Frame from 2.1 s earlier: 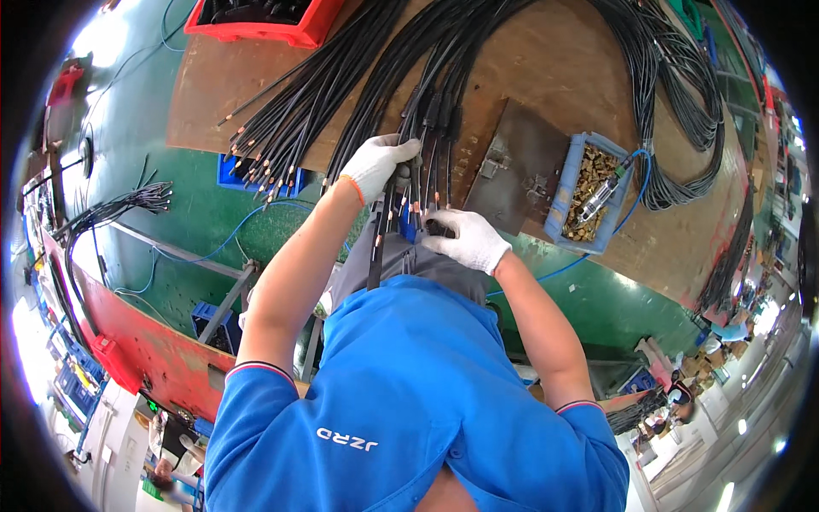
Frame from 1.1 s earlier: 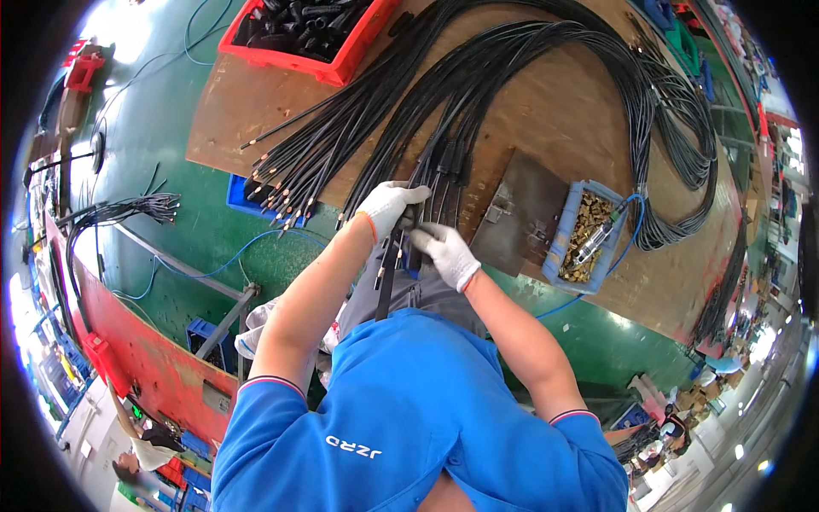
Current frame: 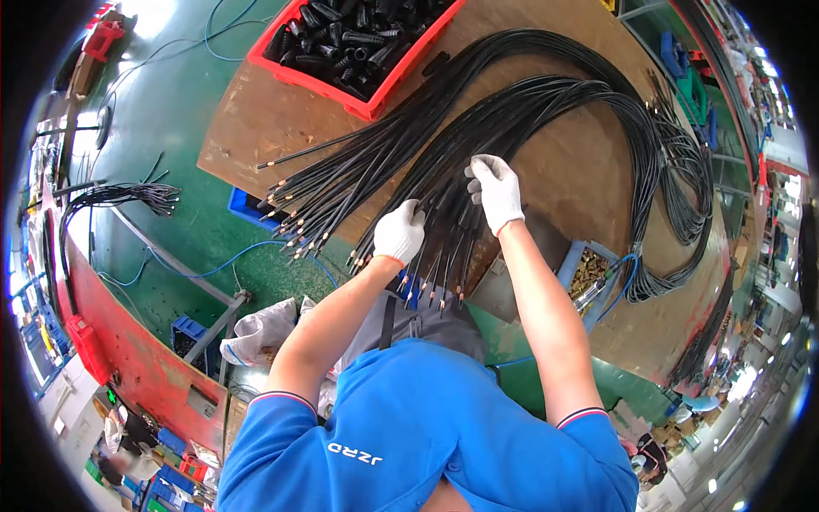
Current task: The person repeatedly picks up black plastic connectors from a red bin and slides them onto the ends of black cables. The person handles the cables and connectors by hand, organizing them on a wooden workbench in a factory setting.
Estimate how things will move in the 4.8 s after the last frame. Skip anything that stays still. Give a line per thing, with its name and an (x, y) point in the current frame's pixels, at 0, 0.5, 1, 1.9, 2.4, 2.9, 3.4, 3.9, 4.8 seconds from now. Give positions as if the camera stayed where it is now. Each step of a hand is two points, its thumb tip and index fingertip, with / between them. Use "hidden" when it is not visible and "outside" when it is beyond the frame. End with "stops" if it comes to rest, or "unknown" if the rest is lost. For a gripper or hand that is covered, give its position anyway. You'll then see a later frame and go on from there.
bundle of long black cables: (480, 134) (489, 132) (467, 151) (491, 162) (490, 161) (478, 150) (470, 146) (479, 134) (474, 146)
black plastic connector: hidden hidden (374, 38) (474, 345) (466, 345) (424, 311) (453, 198) hidden hidden
left hand: (421, 212)/(416, 203) (420, 218)/(413, 208) (420, 225)/(413, 214) (468, 233)/(465, 243) (476, 239)/(472, 246) (447, 239)/(448, 242) (423, 281)/(419, 265) (401, 232)/(386, 200) (396, 224)/(386, 216)
right hand: (475, 161)/(472, 162) (400, 77)/(409, 56) (383, 55)/(396, 43) (468, 363)/(463, 332) (464, 362)/(460, 330) (410, 323)/(410, 303) (449, 207)/(455, 198) (478, 157)/(482, 149) (441, 65)/(425, 55)

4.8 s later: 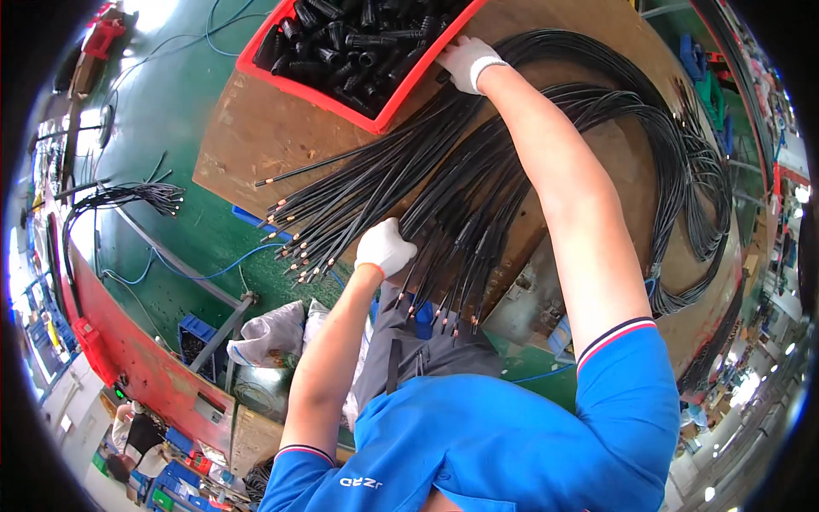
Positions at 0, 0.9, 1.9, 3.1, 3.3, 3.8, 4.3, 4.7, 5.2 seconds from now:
bundle of long black cables: (493, 160) (505, 170) (503, 176) (481, 169) (485, 165) (480, 165) (487, 160) (476, 168) (479, 169)
black plastic connector: (445, 74) (466, 303) (434, 321) hidden hidden hidden hidden hidden hidden
handful of black plastic connectors: hidden hidden hidden hidden (385, 44) (375, 50) (388, 29) outside (415, 1)
left hand: (407, 245)/(396, 234) (427, 254)/(426, 262) (448, 268)/(442, 262) (418, 247)/(405, 239) (420, 247)/(412, 242) stops
right hand: (458, 68)/(439, 55) (458, 312)/(463, 289) (427, 316)/(425, 300) (419, 78)/(431, 42) (391, 62)/(405, 32) (382, 82)/(366, 35) (383, 48)/(389, 31) (376, 8)/outside (402, 19)/outside

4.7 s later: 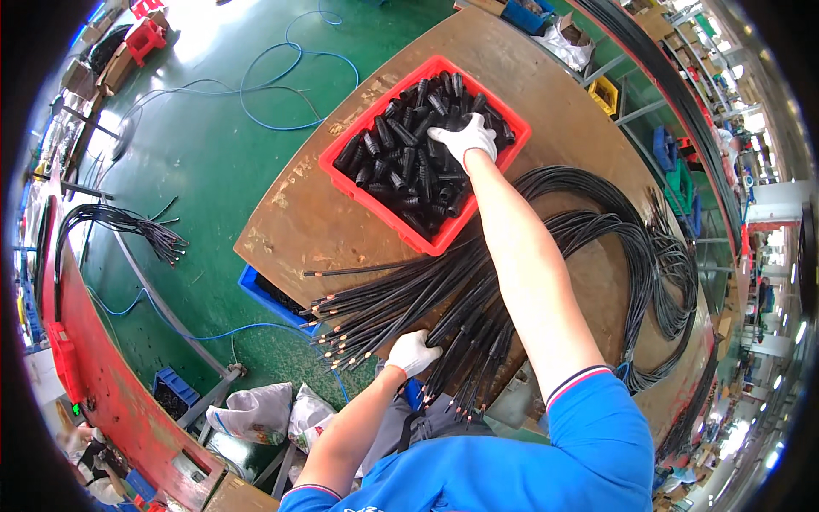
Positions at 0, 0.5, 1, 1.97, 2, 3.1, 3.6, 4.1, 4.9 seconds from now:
bundle of long black cables: (489, 284) (491, 284) (485, 286) (499, 282) (499, 282) (507, 295) (512, 307) (513, 308) (512, 297)
handful of black plastic connectors: (457, 125) (462, 134) (462, 130) (442, 165) (446, 162) (491, 404) (475, 428) (475, 428) (509, 329)
left hand: (441, 349)/(428, 347) (440, 348)/(427, 344) (439, 348)/(426, 343) (440, 348)/(428, 343) (440, 347)/(428, 343) (455, 363)/(450, 367) (479, 371)/(476, 371) (480, 373)/(478, 369) (462, 361)/(459, 358)
right hand: (432, 135)/(480, 117) (450, 150)/(468, 125) (446, 147)/(458, 125) (446, 172)/(433, 154) (445, 168)/(435, 148) (480, 412)/(484, 393) (464, 446)/(460, 411) (467, 438)/(462, 411) (494, 324)/(506, 320)

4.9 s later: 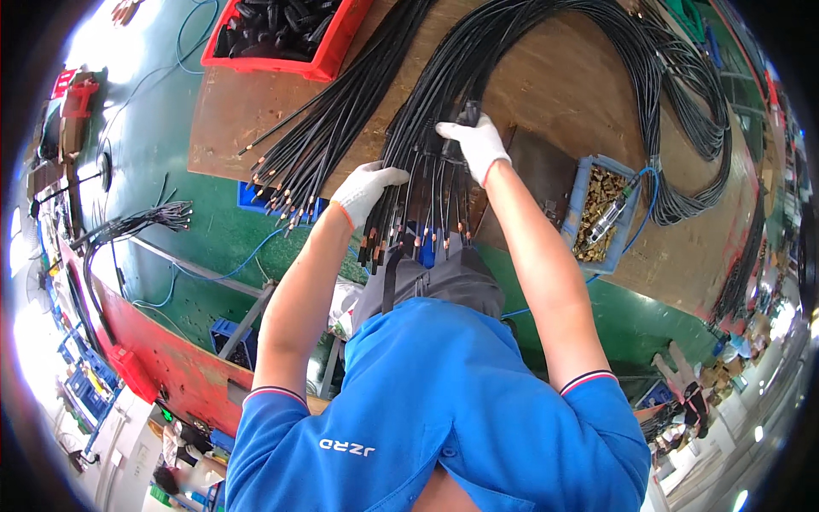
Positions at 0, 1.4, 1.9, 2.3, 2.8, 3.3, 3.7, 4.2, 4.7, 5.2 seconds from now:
handful of black plastic connectors: (462, 128) (456, 266) (453, 245) (442, 134) (446, 137) (436, 189) (449, 224) (455, 275) (451, 248) (445, 119)
left hand: (406, 175)/(408, 175) (427, 182)/(427, 178) (434, 189)/(434, 181) (397, 167)/(398, 170) (418, 177)/(419, 173) (410, 177)/(413, 175) (407, 176)/(413, 177) (420, 179)/(419, 178) (424, 183)/(423, 178) (387, 156)/(393, 170)
right hand: (439, 127)/(457, 120) (436, 285)/(443, 256) (432, 248)/(443, 232) (420, 142)/(432, 134) (418, 136)/(434, 135) (415, 198)/(423, 184) (432, 239)/(437, 221) (445, 297)/(443, 275) (433, 255)/(437, 239) (427, 117)/(432, 122)

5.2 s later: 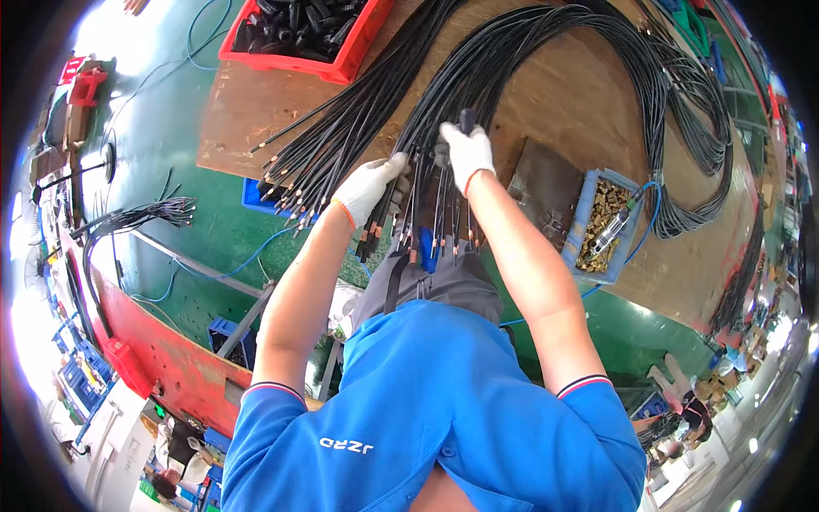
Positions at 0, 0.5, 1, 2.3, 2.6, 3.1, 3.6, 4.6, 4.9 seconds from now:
handful of black plastic connectors: (461, 128) (478, 195) (468, 259) (466, 169) (466, 205) (444, 255) (443, 263) hidden hidden
left hand: (404, 161)/(408, 175) (420, 180)/(421, 183) (439, 178)/(438, 181) (411, 168)/(417, 176) (418, 175)/(421, 180) (431, 185)/(432, 180) (438, 189)/(434, 177) (423, 191)/(420, 185) (415, 217)/(415, 213)
right hand: (443, 125)/(448, 131) (458, 200)/(467, 192) (447, 276)/(460, 256) (477, 166)/(477, 167) (456, 206)/(455, 198) (429, 273)/(429, 254) (430, 256)/(424, 252) (418, 146)/(429, 143) (433, 127)/(444, 128)

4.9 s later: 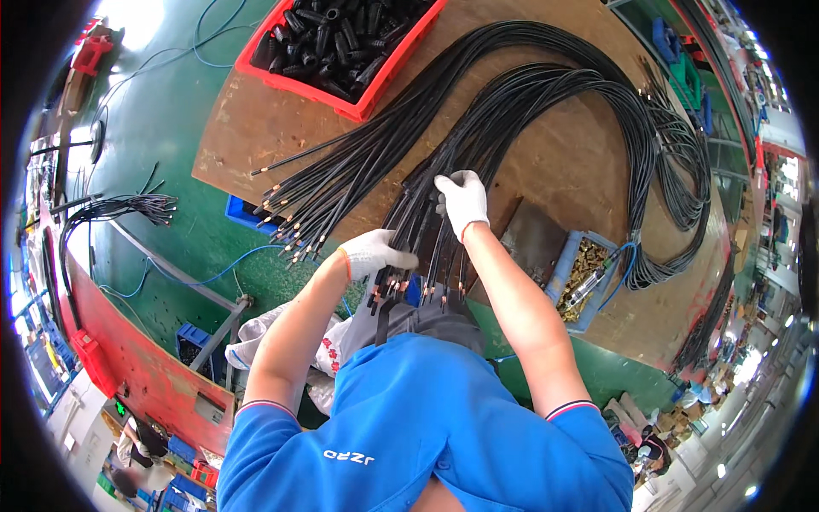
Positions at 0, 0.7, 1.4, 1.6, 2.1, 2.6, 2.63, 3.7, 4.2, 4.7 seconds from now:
bundle of long black cables: (480, 134) (460, 146) (458, 154) (454, 159) (445, 173) (450, 163) (450, 162) (455, 155) (458, 157) (486, 138)
handful of black plastic connectors: hidden hidden (371, 38) (357, 34) (347, 56) (352, 44) (354, 42) (327, 47) (343, 57) (512, 210)
left hand: (413, 267)/(410, 261) (412, 230)/(390, 229) (416, 229)/(397, 233) unknown
right hand: (438, 178)/(447, 179) (370, 73)/(376, 37) (352, 46)/(363, 31) (333, 44)/(377, 19) (344, 77)/(354, 35) (345, 65)/(350, 36) (346, 62)/(352, 34) (329, 53)/(314, 45) (341, 61)/(331, 48) (499, 208)/(510, 194)

